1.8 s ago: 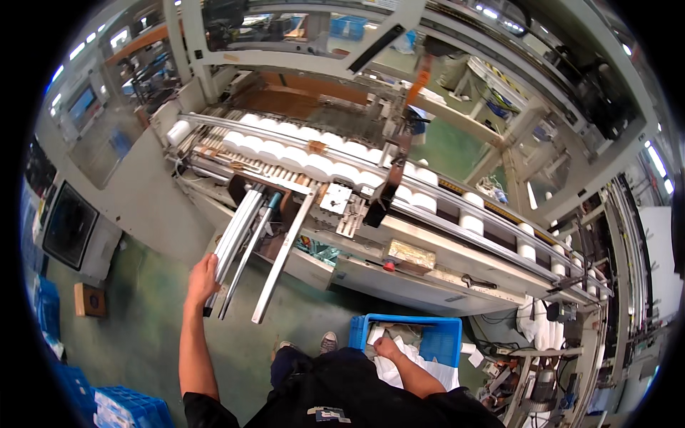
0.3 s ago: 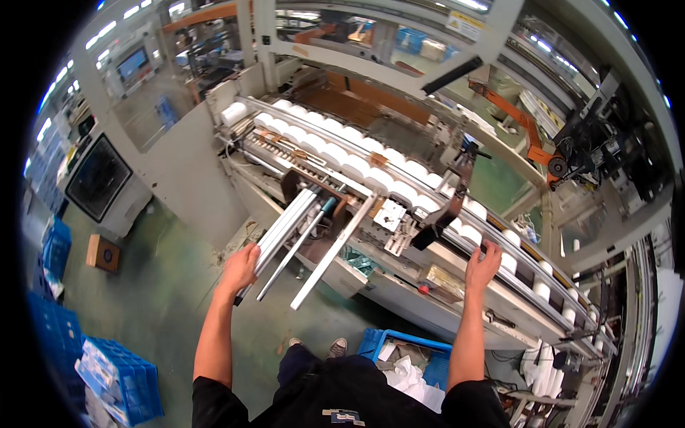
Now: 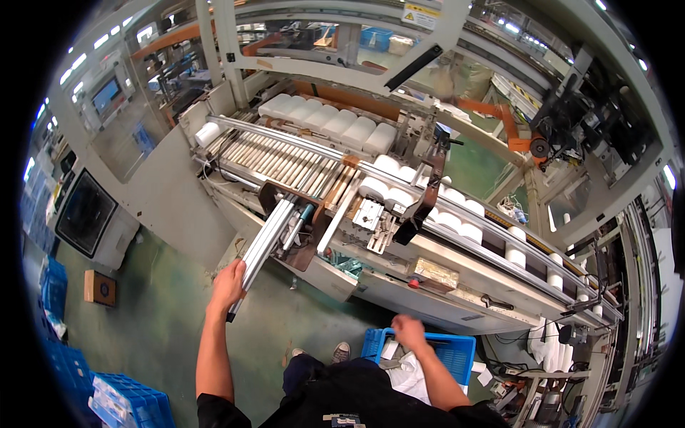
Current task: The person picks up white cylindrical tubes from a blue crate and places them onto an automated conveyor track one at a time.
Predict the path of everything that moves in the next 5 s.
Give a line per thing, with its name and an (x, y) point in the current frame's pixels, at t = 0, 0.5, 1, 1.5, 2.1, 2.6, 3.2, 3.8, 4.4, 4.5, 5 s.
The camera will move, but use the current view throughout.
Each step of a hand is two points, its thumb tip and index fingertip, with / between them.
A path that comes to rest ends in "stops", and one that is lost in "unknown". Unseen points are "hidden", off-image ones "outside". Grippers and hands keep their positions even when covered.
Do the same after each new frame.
left hand: (241, 262)/(245, 270) (227, 263)/(230, 267) (223, 251)/(225, 253) (221, 251)/(217, 245) (298, 241)/(296, 229) (308, 241)/(307, 228) (280, 235)/(280, 224) (256, 238)/(256, 227) (258, 240)/(258, 232) (258, 242)/(257, 232) (257, 245)/(254, 237)
right hand: (394, 324)/(394, 321) (378, 362)/(380, 364) (376, 366)/(377, 367) (380, 364)/(380, 364) (368, 394)/(367, 393) (343, 401)/(343, 402) (346, 396)/(345, 398) (348, 392)/(347, 395) (347, 393)/(346, 395) (347, 393)/(346, 395) (357, 392)/(356, 394)

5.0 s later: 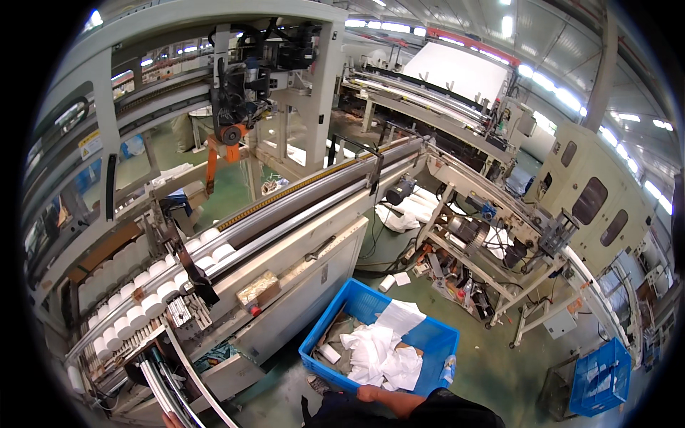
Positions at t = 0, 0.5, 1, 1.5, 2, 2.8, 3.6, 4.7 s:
white paper roll: (224, 254) (224, 254) (224, 254) (224, 254) (220, 257) (193, 276) hidden hidden
left hand: (170, 413)/(166, 412) (171, 423)/(170, 426) (176, 422)/(177, 427) (176, 418)/(180, 424) (177, 416)/(180, 421) (176, 419)/(180, 424) (174, 425)/(173, 425) (170, 425)/(174, 427)
right hand: (355, 396)/(359, 397) (304, 306)/(304, 306) (269, 251)/(271, 232) (275, 254)/(276, 232) (228, 253)/(230, 248) (239, 255)/(233, 254) (317, 374)/(322, 375) (322, 372)/(324, 372)

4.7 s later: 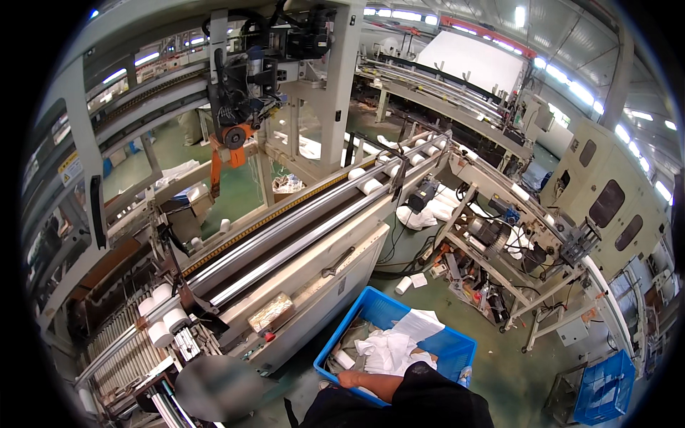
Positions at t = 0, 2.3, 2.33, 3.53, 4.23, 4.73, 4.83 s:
white paper roll: hidden hidden hidden hidden (313, 224) (257, 257) (251, 261)
right hand: (341, 384)/(342, 384) (330, 381)/(340, 384) (331, 382)/(340, 384) (335, 373)/(343, 374) (314, 222)/(322, 210) (266, 254)/(265, 246) (258, 258)/(256, 251)

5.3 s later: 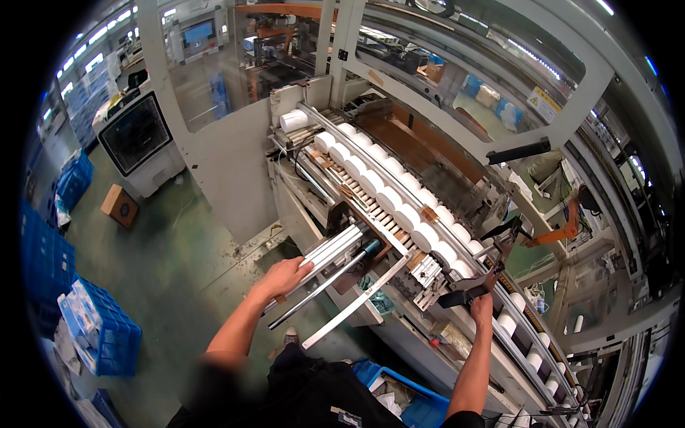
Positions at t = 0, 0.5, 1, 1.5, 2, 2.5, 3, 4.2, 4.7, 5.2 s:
white paper roll: hidden hidden hidden hidden hidden hidden hidden (532, 359) (507, 325) (484, 297)
left hand: (312, 265)/(307, 264) (308, 263)/(303, 263) (303, 261)/(296, 262) (297, 255)/(289, 251) (294, 250)/(288, 246) (299, 253)/(293, 250) (299, 254)/(294, 256) (302, 258)/(293, 260) (303, 261)/(295, 265) (310, 263)/(303, 267)
right hand: (476, 290)/(475, 281) (477, 325)/(474, 319) (359, 389)/(358, 388) (368, 387)/(366, 388) (362, 389)/(360, 390) (365, 388)/(362, 389) (364, 389)/(362, 390) (514, 374)/(520, 377) (509, 330)/(517, 330) (488, 304)/(491, 300)

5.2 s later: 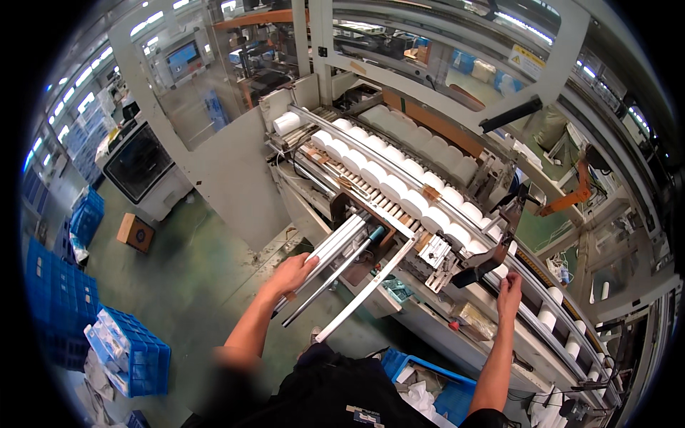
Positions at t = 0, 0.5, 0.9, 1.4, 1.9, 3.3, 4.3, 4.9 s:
right hand: (505, 279)/(507, 274) (504, 297)/(503, 292) (400, 368)/(397, 367) (400, 374)/(400, 376) (400, 377)/(400, 376) (399, 379)/(398, 381) stops

